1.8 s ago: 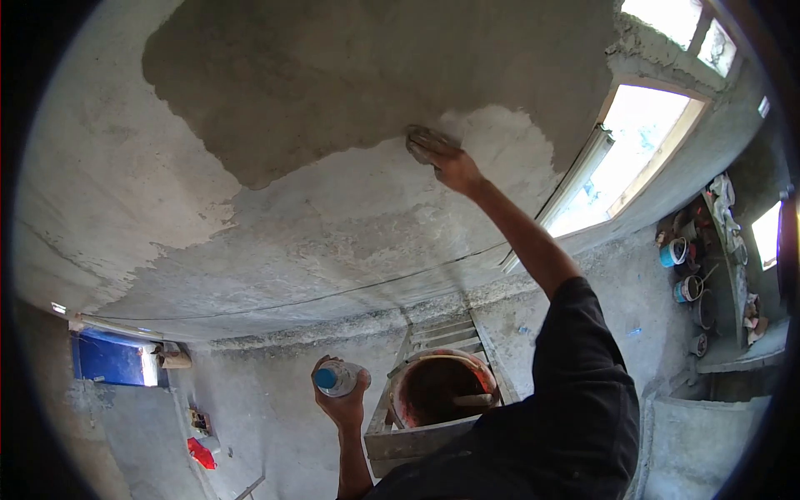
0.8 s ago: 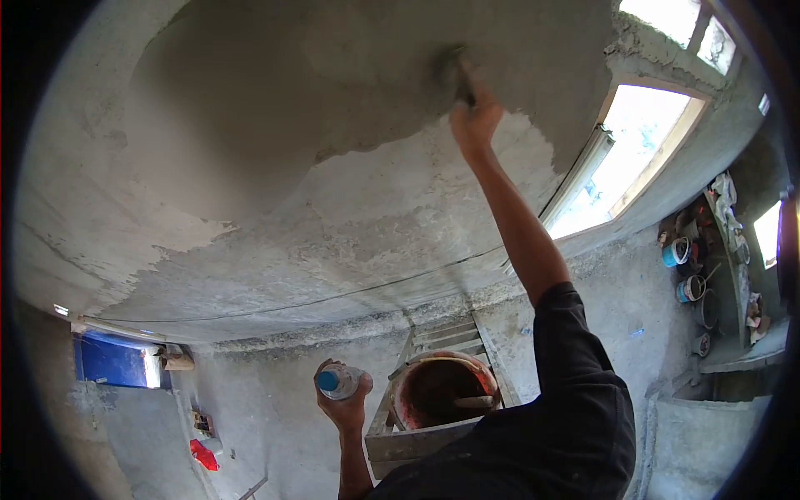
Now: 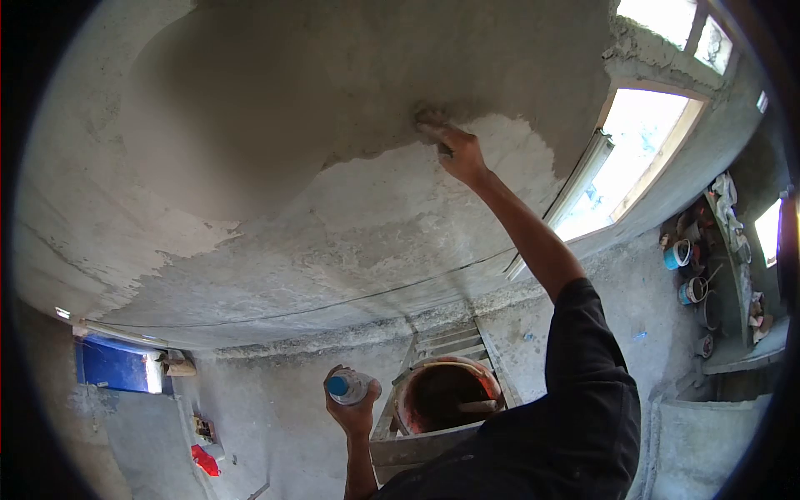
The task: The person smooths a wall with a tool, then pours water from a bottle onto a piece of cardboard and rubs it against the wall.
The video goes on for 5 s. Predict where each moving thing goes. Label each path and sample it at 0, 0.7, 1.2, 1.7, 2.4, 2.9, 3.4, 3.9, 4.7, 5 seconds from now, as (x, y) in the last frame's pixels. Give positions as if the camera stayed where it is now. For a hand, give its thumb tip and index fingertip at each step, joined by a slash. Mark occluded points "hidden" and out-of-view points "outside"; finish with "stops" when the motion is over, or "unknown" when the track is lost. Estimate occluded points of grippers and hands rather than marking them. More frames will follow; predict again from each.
clear plastic water bottle with blue cap: (351, 386) (350, 389) (355, 384) (419, 376) (455, 345) (472, 329) (392, 319) (311, 397) (312, 412) (318, 407)
cement-stained piece of cardboard: (435, 129) (466, 118) (436, 259) (497, 360) (516, 363) (521, 355) (574, 364) (532, 198) (450, 10) (363, 97)
left hand: (375, 384)/(341, 370) (375, 387)/(342, 374) (381, 383)/(350, 367) (435, 383)/(435, 349) (471, 343)/(491, 330) (480, 333)/(505, 315) (409, 312)/(380, 294) (315, 384)/(289, 386) (312, 400)/(289, 406) (319, 395)/(298, 399)
right hand: (447, 142)/(426, 119) (470, 124)/(461, 96) (440, 251)/(432, 234) (510, 341)/(491, 341) (524, 349)/(513, 341) (530, 342)/(520, 335) (573, 348)/(570, 350) (530, 189)/(532, 180) (437, 40)/outside (385, 106)/(350, 80)

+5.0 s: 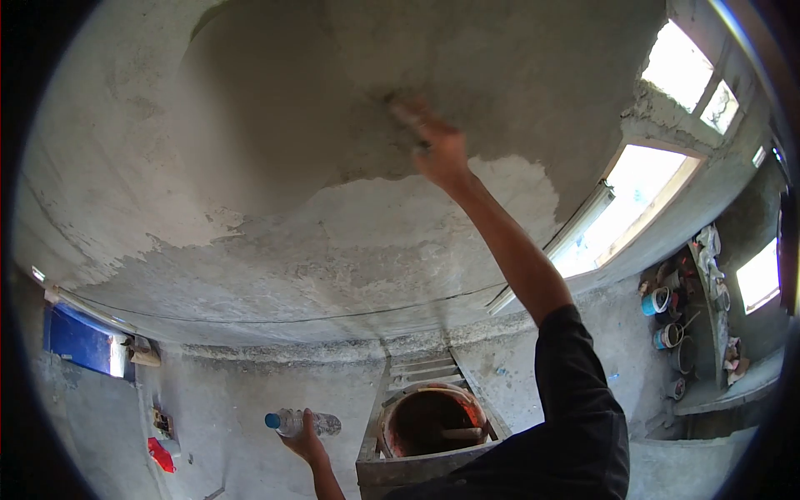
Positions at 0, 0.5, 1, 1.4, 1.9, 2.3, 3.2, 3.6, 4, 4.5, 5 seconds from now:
clear plastic water bottle with blue cap: (302, 422) (302, 426) (307, 423) (300, 425) (306, 416) (307, 422) (314, 415) (321, 416) (318, 416) (319, 414) (348, 393)
cement-stained piece of cardboard: (408, 119) (383, 186) (391, 155) (513, 93) (488, 118) (413, 185) (481, 127) (407, 204) (498, 112) (513, 109) (458, 319)
left hand: (305, 411)/(281, 413) (307, 416)/(281, 418) (314, 414)/(284, 414) (307, 414)/(278, 415) (315, 408)/(286, 404) (316, 413)/(287, 410) (326, 405)/(296, 401) (334, 407)/(305, 402) (331, 408)/(301, 402) (332, 405)/(304, 400) (371, 394)/(345, 376)
right hand: (425, 132)/(401, 99) (409, 178)/(376, 162) (406, 168)/(383, 140) (506, 119)/(514, 80) (475, 143)/(483, 100) (429, 192)/(412, 158) (476, 146)/(479, 108) (420, 214)/(401, 191) (492, 132)/(500, 100) (494, 130)/(507, 98) (465, 302)/(454, 299)

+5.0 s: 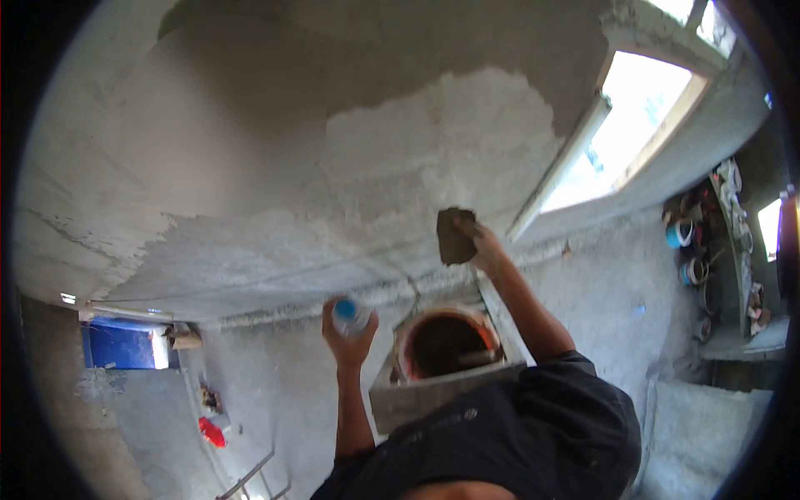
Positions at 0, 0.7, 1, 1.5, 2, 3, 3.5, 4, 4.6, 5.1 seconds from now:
clear plastic water bottle with blue cap: (350, 316) (474, 297) (501, 285) (465, 263) (313, 351) (313, 379) (314, 373) (320, 368) (322, 358) (332, 347)
cement-stained piece of cardboard: (456, 235) (542, 316) (549, 312) (566, 296) (531, 222) (435, 55) (474, 35) (500, 57) (497, 46) (449, 80)
left hand: (373, 315)/(346, 299) (490, 304)/(513, 285) (514, 292)/(539, 280) (478, 277)/(466, 243) (319, 336)/(288, 341) (313, 366)/(289, 373) (316, 360)/(291, 366) (322, 356)/(296, 360) (325, 345)/(302, 348) (337, 336)/(314, 337)
right hand: (460, 217)/(451, 215) (550, 305)/(542, 297) (558, 302)/(548, 295) (565, 291)/(559, 283) (529, 214)/(533, 205) (429, 67)/(430, 42) (464, 43)/(476, 20) (485, 55)/(501, 42) (480, 51)/(494, 31) (441, 86)/(450, 60)

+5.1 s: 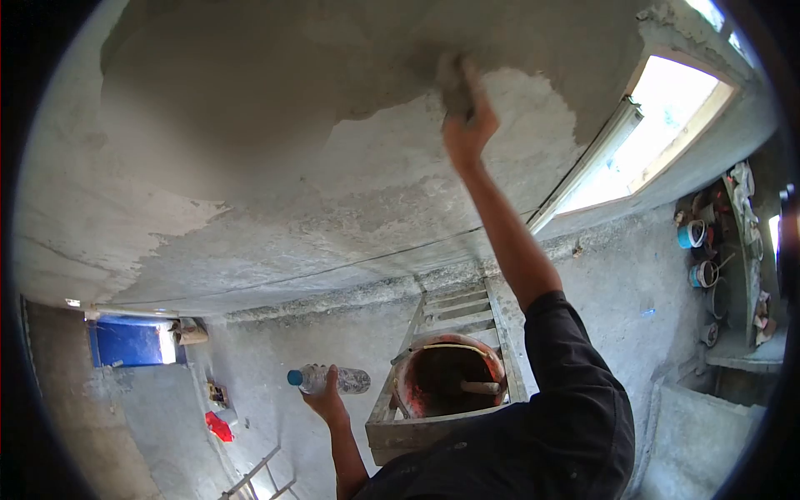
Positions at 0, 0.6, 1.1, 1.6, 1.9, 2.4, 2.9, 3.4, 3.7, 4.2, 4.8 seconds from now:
clear plastic water bottle with blue cap: (328, 379) (325, 382) (325, 385) (327, 384) (325, 387) (324, 390) (323, 386) (373, 389) (379, 391) (383, 397) (368, 401)
cement-stained piece of cardboard: (455, 86) (419, 104) (399, 100) (380, 134) (466, 25) (449, 55) (433, 288) (575, 375) (544, 389) (541, 387) (538, 393)
left hand: (332, 370)/(309, 368) (333, 373)/(309, 369) (331, 374)/(308, 372) (333, 374)/(308, 372) (333, 376)/(308, 375) (329, 381)/(302, 382) (335, 378)/(309, 375) (390, 389)/(364, 378) (397, 392)/(378, 380) (401, 396)/(374, 386) (390, 391)/(362, 385)
right hand: (446, 93)/(457, 61) (415, 111)/(414, 75) (399, 108)/(386, 72) (390, 136)/(377, 109) (457, 41)/(470, 10) (436, 66)/(438, 34) (434, 278)/(424, 271) (581, 363)/(581, 361) (547, 378)/(548, 372) (540, 387)/(543, 375) (535, 397)/(543, 381)

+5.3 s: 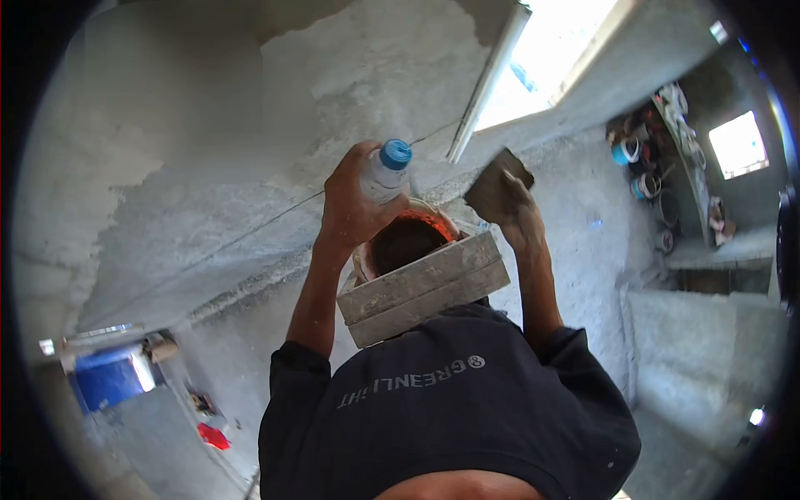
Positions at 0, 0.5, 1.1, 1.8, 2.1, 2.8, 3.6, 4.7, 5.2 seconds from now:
clear plastic water bottle with blue cap: (382, 175) (395, 173) (414, 151) (363, 122) (280, 232) (319, 279) (326, 273) stops
cement-stained piece of cardboard: (498, 187) (478, 186) (481, 185) (528, 145) (471, 116) (365, 9) outside (362, 22) (329, 36)
left hand: (401, 186)/(378, 146) (419, 189)/(442, 144) (433, 163)/(463, 139) (383, 131)/(362, 106) (295, 219)/(271, 220) (330, 267)/(305, 269) (339, 264)/(314, 262) stops
right hand: (516, 179)/(502, 172) (493, 173)/(479, 169) (493, 176)/(481, 173) (520, 142)/(525, 135) (469, 105)/(474, 99) (363, 19)/outside (376, 6)/outside (374, 31)/(362, 6) (338, 45)/(322, 24)

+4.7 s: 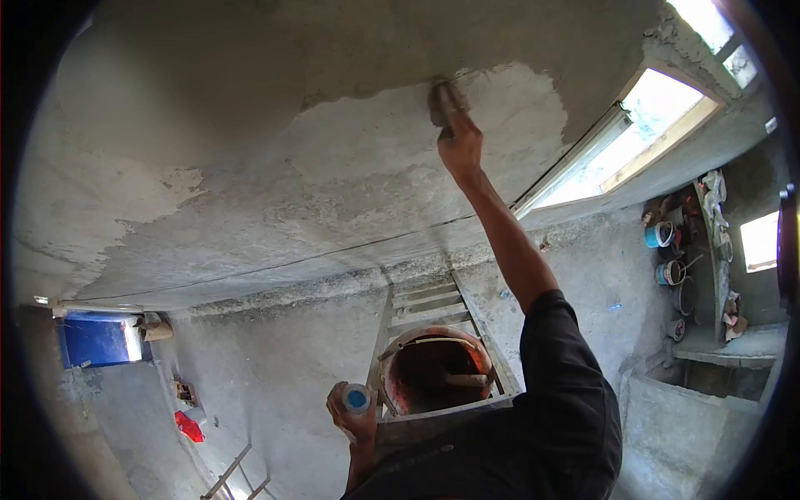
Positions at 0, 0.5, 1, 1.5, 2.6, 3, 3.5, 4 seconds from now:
cement-stained piece of cardboard: (445, 104) (398, 117) (403, 104) (404, 110) (488, 71) (503, 66) (469, 75) (511, 32)
right hand: (457, 118)/(450, 81) (407, 130)/(392, 99) (420, 115)/(407, 78) (420, 126)/(388, 102) (481, 82)/(484, 45) (487, 78)/(493, 43) (468, 98)/(458, 62) (506, 55)/(514, 16)

